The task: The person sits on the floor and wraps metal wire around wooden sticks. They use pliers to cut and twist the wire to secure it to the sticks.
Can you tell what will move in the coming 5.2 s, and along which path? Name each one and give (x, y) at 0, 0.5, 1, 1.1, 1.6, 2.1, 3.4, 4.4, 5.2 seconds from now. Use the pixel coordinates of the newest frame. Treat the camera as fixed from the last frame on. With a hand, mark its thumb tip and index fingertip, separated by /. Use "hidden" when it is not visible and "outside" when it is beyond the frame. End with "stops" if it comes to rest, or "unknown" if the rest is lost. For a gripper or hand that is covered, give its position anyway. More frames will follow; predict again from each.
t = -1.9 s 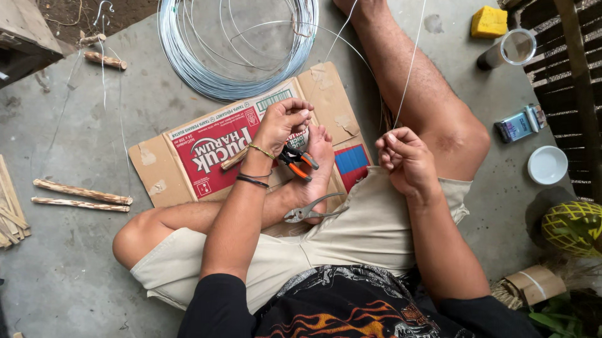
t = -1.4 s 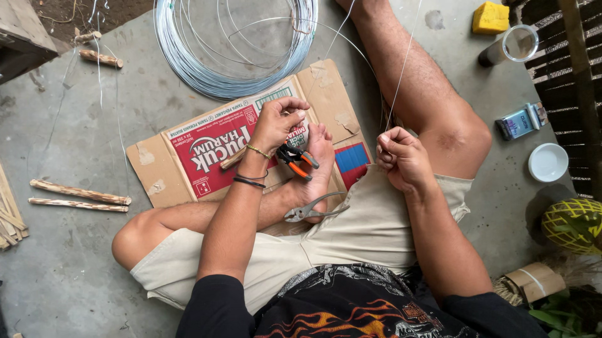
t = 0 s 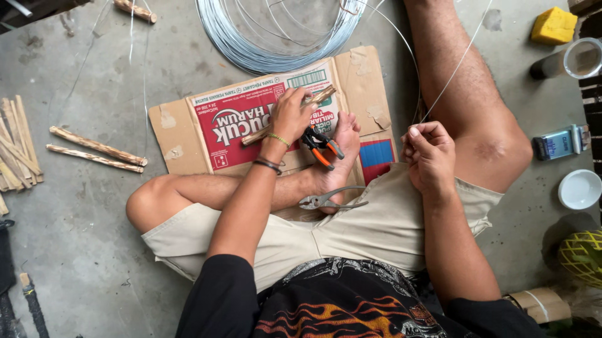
long peeled wooden stick: (288, 115) (387, 60) (455, 33) (455, 27) (446, 24) (445, 24) (467, 17) (451, 28) (448, 24)
cut length of thin wire: (458, 64) (460, 61) (459, 54) (454, 54) (452, 52) (446, 53) (446, 51) (444, 52) (451, 53)
left hand: (313, 108)/(308, 96) (363, 114)/(373, 103) (411, 113)/(418, 104) (413, 116)/(416, 105) (413, 116)/(411, 110) (416, 112)/(407, 111) (417, 114)/(408, 112) (412, 115)/(408, 111) (403, 112)/(392, 97)
right hand: (412, 129)/(417, 132) (415, 128)/(419, 127) (418, 126)/(420, 128) (416, 128)/(417, 128) (411, 128)/(411, 129) (403, 128)/(404, 128) (419, 116)/(422, 109) (421, 118)/(429, 106) (415, 118)/(432, 105)

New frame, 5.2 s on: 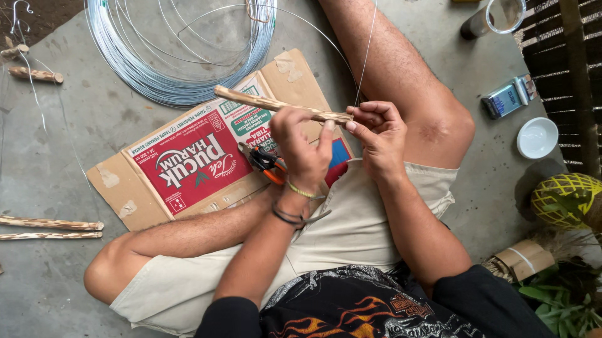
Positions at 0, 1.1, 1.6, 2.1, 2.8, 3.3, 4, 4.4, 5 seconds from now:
long peeled wooden stick: (284, 106) (267, 97) (268, 91) (265, 88) (271, 86) (267, 90) (260, 84) (259, 81) (247, 78)
cut length of thin wire: (368, 52) (356, 52) (349, 54) (350, 48) (352, 49) (350, 50) (350, 54) (348, 54) (330, 60)
left hand: (333, 127)/(316, 116) (339, 124)/(317, 102) (330, 124)/(313, 101) (333, 126)/(315, 103) (335, 127)/(318, 108) (332, 127)/(316, 111) (331, 127)/(314, 109) (332, 127)/(315, 109) (307, 119)/(294, 100)
right hand: (351, 124)/(364, 107) (348, 131)/(355, 115) (353, 113)/(350, 106) (343, 114)/(340, 109) (335, 120)/(339, 119) (331, 116)/(334, 117) (338, 119)/(338, 119) (338, 120)/(339, 119) (316, 175)/(313, 165)

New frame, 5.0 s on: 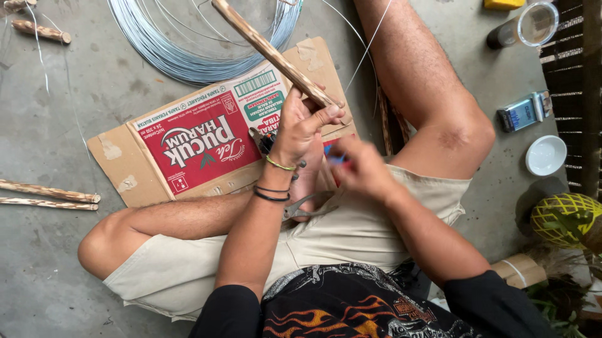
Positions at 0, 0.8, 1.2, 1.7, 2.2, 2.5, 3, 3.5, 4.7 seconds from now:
long peeled wooden stick: (278, 58) (268, 50) (277, 50) (278, 50) (277, 51) (273, 47) (373, 157) (369, 149) (327, 54)
grey metal pliers: (303, 208) (313, 184) (353, 98) (346, 102) (345, 103) (345, 104) (337, 109) (335, 104) (386, 118)
cut length of thin wire: (367, 49) (351, 42) (358, 44) (359, 45) (359, 47) (358, 47) (357, 48) (356, 45) (397, 46)
left hand: (335, 108)/(322, 87) (313, 98)/(305, 73) (315, 100)/(309, 72) (318, 102)/(310, 77) (318, 105)/(307, 76) (322, 106)/(306, 82) (319, 122)/(328, 106) (319, 105)/(314, 97) (343, 112)/(375, 82)
right hand: (333, 166)/(332, 156) (323, 197)/(313, 179) (349, 111)/(349, 90) (347, 109)/(344, 87) (352, 105)/(351, 94) (355, 107)/(357, 104) (345, 120)/(354, 113) (343, 114)/(353, 110) (379, 124)/(383, 119)

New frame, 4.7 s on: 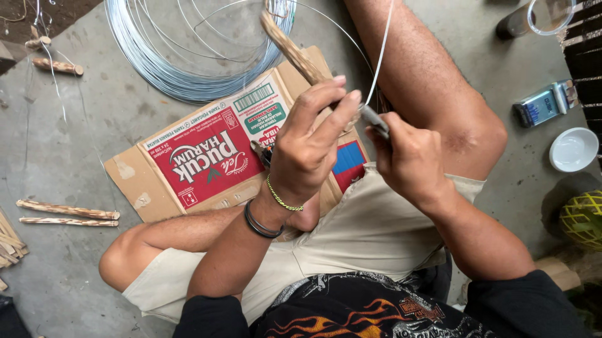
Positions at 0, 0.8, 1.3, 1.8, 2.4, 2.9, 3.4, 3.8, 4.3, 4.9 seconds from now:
long peeled wooden stick: (306, 66) (272, 64) (268, 65) (269, 69) (275, 71) (274, 72) (268, 75) (272, 72) (277, 69) (272, 71)
grey metal pliers: (378, 124) (353, 122) (350, 123) (347, 129) (348, 138) (360, 127) (346, 136) (345, 136) (347, 136) (356, 130)
cut length of thin wire: (383, 49) (364, 52) (363, 54) (363, 56) (360, 60) (361, 63) (355, 63) (356, 63) (354, 63) (361, 59)
left hand: (330, 123)/(358, 93) (317, 109)/(299, 71) (317, 114)/(299, 77) (321, 118)/(303, 82) (330, 125)/(310, 93) (326, 125)/(305, 90) (322, 126)/(301, 88) (328, 127)/(306, 89) (330, 129)/(309, 93) (321, 119)/(301, 82)
right hand: (373, 130)/(376, 125) (360, 128)/(359, 117) (354, 127)/(349, 112) (357, 136)/(356, 123) (360, 147)/(361, 136) (369, 142)/(366, 129) (357, 150)/(361, 143) (358, 150)/(360, 138) (371, 149)/(366, 139) (358, 140)/(356, 122)

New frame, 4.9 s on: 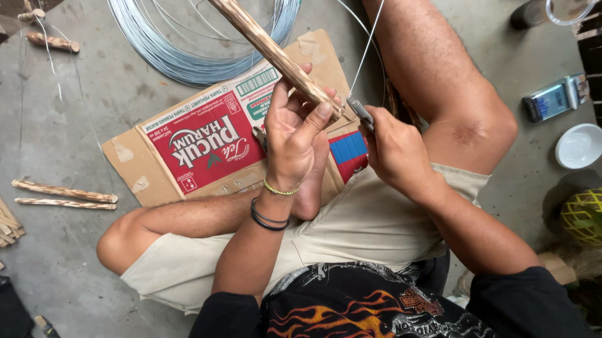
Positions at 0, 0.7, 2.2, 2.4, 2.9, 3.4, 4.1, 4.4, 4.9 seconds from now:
long peeled wooden stick: (277, 56) (309, 66) (239, 150) (220, 131) (304, 126) (330, 143) (353, 117) (362, 119) (363, 119)
grey metal pliers: (364, 116) (348, 102) (330, 133) (318, 173) (314, 180) stops
cut length of thin wire: (368, 47) (366, 46) (347, 45) (347, 46) (408, 46) (420, 49) (312, 14) (316, 14) (320, 9)
left hand: (327, 108)/(307, 69) (314, 100)/(332, 78) (309, 120)/(292, 108) (308, 118)/(290, 106) (347, 137)/(349, 129) (311, 81)/(286, 55) (281, 112)/(289, 106) (287, 118)/(294, 109) (286, 119)/(291, 111)
right hand: (362, 131)/(361, 113) (343, 95)/(342, 78) (339, 150)/(342, 135) (322, 186)/(321, 162) (350, 140)/(340, 118) (345, 146)/(336, 118) (366, 124)/(360, 100) (374, 127)/(368, 104) (376, 124)/(372, 104)

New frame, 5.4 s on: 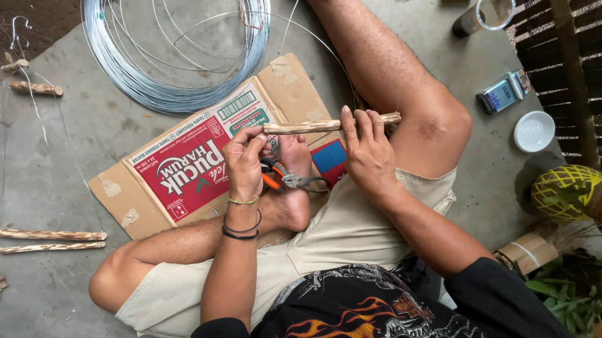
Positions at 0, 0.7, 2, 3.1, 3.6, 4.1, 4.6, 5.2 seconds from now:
long peeled wooden stick: (332, 125) (327, 131) (329, 132) (340, 131) (347, 132) (345, 133) (348, 132) (352, 129)
cut length of thin wire: (288, 28) (281, 35) (282, 41) (288, 34) (285, 35) (292, 37) (292, 36) (292, 30)
left hand: (262, 133)/(264, 128) (256, 140)/(258, 134) (260, 143)/(264, 140) (269, 148)/(273, 145) (273, 150)/(279, 146) (275, 151)/(282, 147) (278, 149)/(283, 146) (278, 142)/(282, 139)
right hand: (352, 139)/(348, 107) (346, 135)/(334, 118) (343, 136)/(335, 122) (302, 147)/(301, 126) (293, 147)/(279, 120) (301, 143)/(273, 126) stops

